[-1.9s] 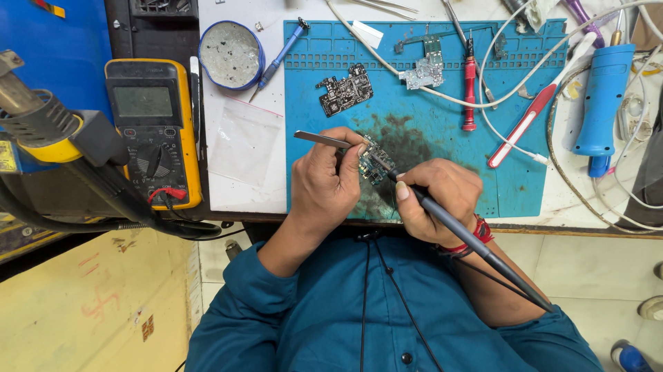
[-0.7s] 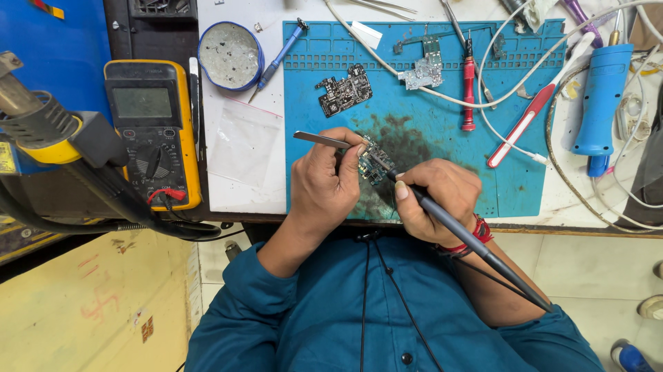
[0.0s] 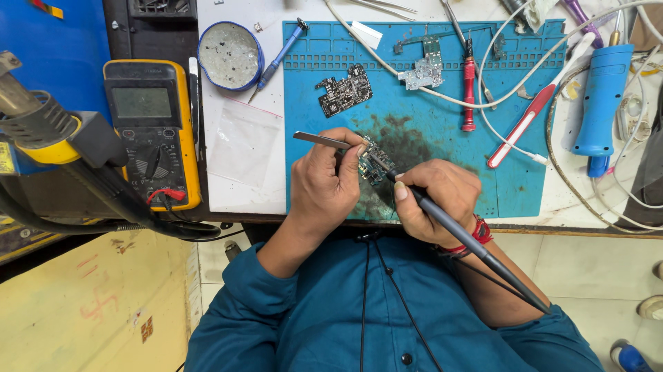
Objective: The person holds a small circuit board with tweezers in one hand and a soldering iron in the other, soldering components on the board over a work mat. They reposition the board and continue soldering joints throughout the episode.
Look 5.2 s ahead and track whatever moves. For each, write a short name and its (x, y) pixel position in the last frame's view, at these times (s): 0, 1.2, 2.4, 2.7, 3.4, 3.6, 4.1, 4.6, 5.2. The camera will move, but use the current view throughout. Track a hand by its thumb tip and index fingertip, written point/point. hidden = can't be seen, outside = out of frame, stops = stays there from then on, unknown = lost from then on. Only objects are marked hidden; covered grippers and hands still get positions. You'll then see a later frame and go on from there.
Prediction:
small green circuit board: (374, 162) (373, 162) (372, 162) (372, 162) (373, 162) (373, 162) (375, 158) (368, 140) (365, 140)
metal tweezers: (329, 142) (329, 140) (329, 140) (329, 140) (330, 140) (330, 139) (320, 131) (310, 123) (191, 78)
dark grey soldering iron: (443, 217) (443, 216) (445, 206) (447, 206) (446, 205) (447, 205) (427, 188) (399, 161) (409, 163)
left hand: (359, 144)/(356, 139) (359, 143)/(355, 138) (360, 143)/(355, 139) (360, 143)/(355, 140) (360, 143)/(355, 140) (360, 143)/(355, 138) (356, 135)/(350, 128) (349, 126)/(347, 120) (228, 63)/(221, 55)
right hand: (398, 181)/(406, 179) (399, 180)/(407, 179) (401, 176)/(409, 173) (402, 176)/(410, 173) (401, 174)/(408, 173) (402, 174)/(410, 173) (398, 159)/(400, 144) (382, 160)/(382, 124) (371, 160)/(389, 124)

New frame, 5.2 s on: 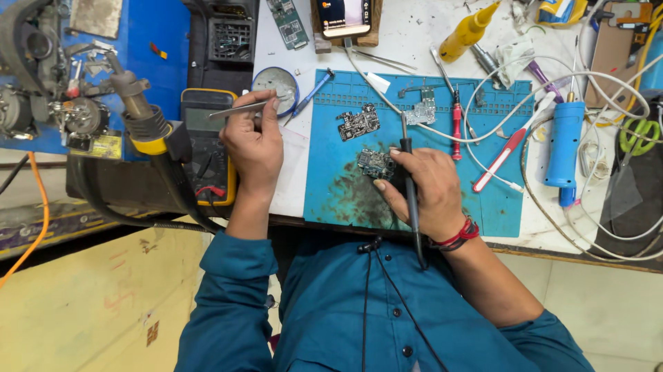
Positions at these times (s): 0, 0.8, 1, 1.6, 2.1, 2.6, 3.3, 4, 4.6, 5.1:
metal tweezers: (245, 107) (260, 137) (320, 152) (338, 155) (340, 155) (339, 155) (339, 154) (332, 152) (337, 152) (338, 152)
dark grey soldering iron: (410, 186) (436, 191) (435, 192) (441, 199) (437, 198) (437, 199) (414, 193) (436, 196) (431, 206) (432, 207)
left hand: (273, 98)/(269, 92) (300, 130)/(297, 128) (357, 156)/(355, 151) (366, 158)/(363, 156) stops
right hand: (379, 182)/(395, 153) (410, 178)/(425, 156) (410, 178)/(425, 158) (415, 179)/(413, 180) (408, 179)/(409, 178) (408, 179)/(409, 179) (397, 179)/(399, 160) (406, 175)/(416, 164) (402, 185)/(408, 185) (402, 186)/(408, 186)

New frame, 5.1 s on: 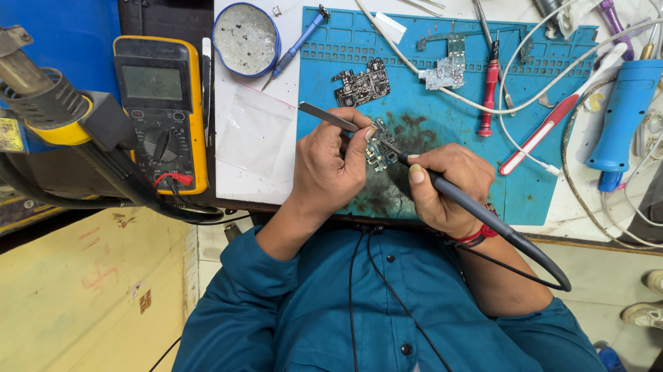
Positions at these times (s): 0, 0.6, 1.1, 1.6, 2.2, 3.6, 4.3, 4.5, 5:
dark grey soldering iron: (449, 190) (450, 191) (447, 190) (446, 191) (446, 192) (445, 192) (443, 197) (451, 198) (444, 204)

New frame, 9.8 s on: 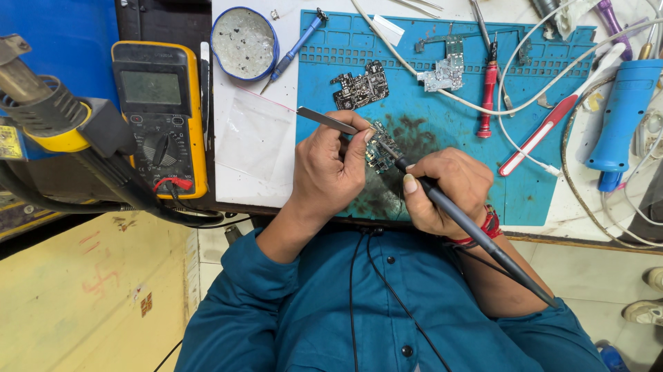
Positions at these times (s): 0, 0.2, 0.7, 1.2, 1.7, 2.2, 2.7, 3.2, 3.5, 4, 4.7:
dark grey soldering iron: (443, 204) (444, 204) (444, 203) (444, 202) (445, 201) (449, 201) (447, 201) (455, 200) (451, 198) (451, 197) (439, 186)
right hand: (408, 173)/(418, 170) (409, 172)/(419, 169) (407, 172)/(418, 169) (408, 171)/(419, 169) (409, 171)/(419, 167) (414, 168)/(424, 167) (410, 171)/(420, 168) (417, 168)/(427, 166) (414, 168)/(424, 167) (414, 167)/(424, 167) (407, 155)/(419, 145)

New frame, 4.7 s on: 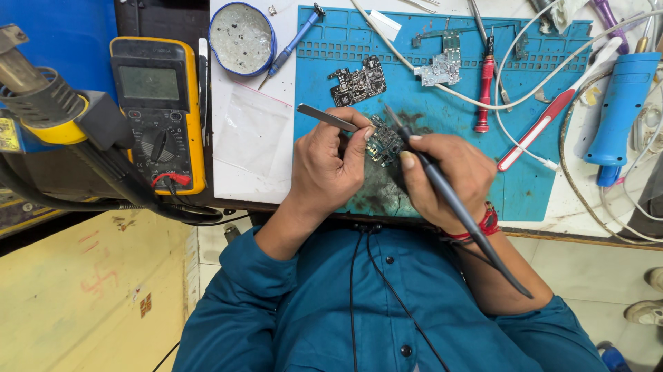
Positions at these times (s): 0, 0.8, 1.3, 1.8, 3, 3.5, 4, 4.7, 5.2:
dark grey soldering iron: (438, 183) (456, 186) (453, 188) stops
right hand: (406, 152)/(418, 141) (422, 158)/(430, 151) (419, 157)/(428, 163) stops

